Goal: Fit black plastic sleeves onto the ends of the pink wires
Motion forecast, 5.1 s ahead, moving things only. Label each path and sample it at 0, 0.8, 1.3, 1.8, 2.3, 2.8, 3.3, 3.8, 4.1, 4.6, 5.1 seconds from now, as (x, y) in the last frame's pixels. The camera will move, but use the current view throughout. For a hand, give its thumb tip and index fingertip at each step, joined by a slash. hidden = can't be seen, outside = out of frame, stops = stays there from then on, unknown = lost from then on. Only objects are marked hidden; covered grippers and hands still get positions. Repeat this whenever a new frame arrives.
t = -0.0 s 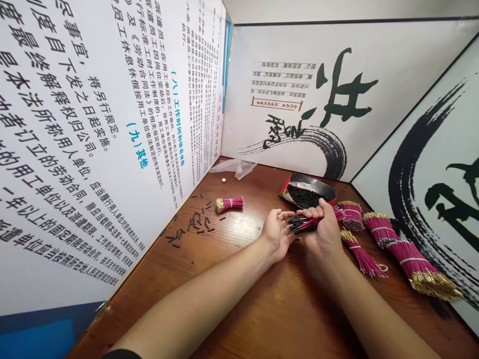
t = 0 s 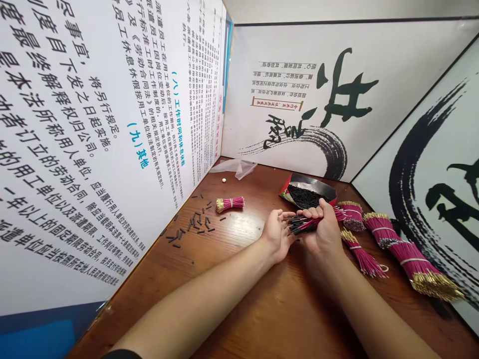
bunch of pink wires with black sleeves: (313, 220) (311, 220) (304, 222) (297, 221) (290, 219) (283, 221) (280, 227) stops
left hand: (281, 211)/(292, 213) (307, 231)/(302, 216) (300, 247)/(303, 225) (291, 242)/(295, 231) (282, 241)/(284, 235) (274, 233)/(275, 229) (271, 242)/(272, 218) (257, 221)/(260, 224) (260, 220)/(262, 224) (263, 218)/(265, 218) (263, 205)/(262, 207)
right hand: (318, 199)/(322, 216) (315, 198)/(321, 219) (303, 202)/(307, 222) (295, 200)/(298, 223) (296, 199)/(291, 205) (310, 202)/(307, 202) (302, 208)/(300, 207) (295, 224)/(293, 228) (302, 237)/(301, 239) (299, 242)/(298, 243) (306, 243)/(308, 245)

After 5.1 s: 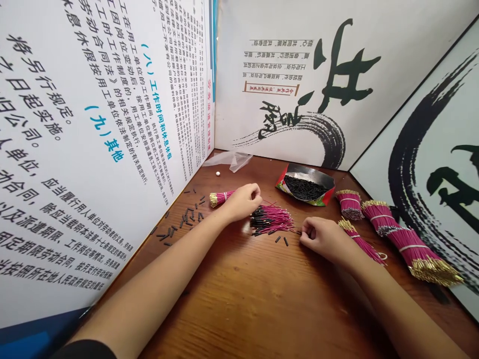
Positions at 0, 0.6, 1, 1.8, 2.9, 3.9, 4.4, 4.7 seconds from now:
single pink wire: (300, 232) (301, 217) (295, 216) (294, 215) (296, 215) (290, 219) (309, 215) hidden
left hand: (258, 198)/(256, 200) (285, 212)/(281, 213) (287, 220)/(286, 221) (287, 217)/(286, 219) (293, 220)/(290, 221) (295, 209)/(291, 210) (276, 224)/(269, 213) (273, 218)/(269, 214)
right hand: (303, 235)/(305, 236) (304, 216)/(299, 218) (298, 216)/(294, 214) (300, 217)/(294, 214) (296, 217)/(298, 214) (288, 221)/(284, 219) (308, 214)/(304, 215) (292, 220)/(286, 216)

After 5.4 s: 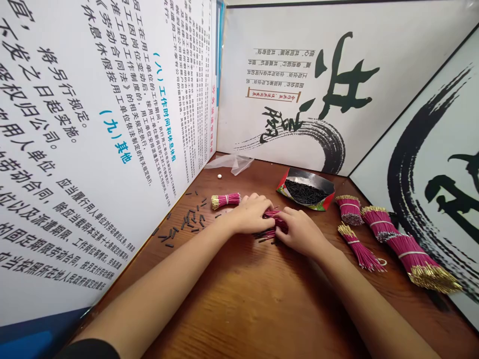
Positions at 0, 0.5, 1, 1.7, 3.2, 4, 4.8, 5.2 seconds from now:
bunch of pink wires with black sleeves: (272, 219) (269, 222) (271, 221) (273, 218) (276, 218) (274, 212) stops
left hand: (274, 219)/(271, 215) (258, 197)/(260, 201) (256, 200)/(257, 203) (270, 194)/(278, 188) (288, 209)/(295, 219) (277, 214)/(293, 212) (280, 211)/(296, 218) (283, 207)/(282, 216)
right hand: (276, 226)/(273, 222) (279, 224)/(278, 224) (287, 220)/(290, 224) (280, 218)/(288, 228) (273, 219)/(279, 224) (272, 219)/(273, 226) stops

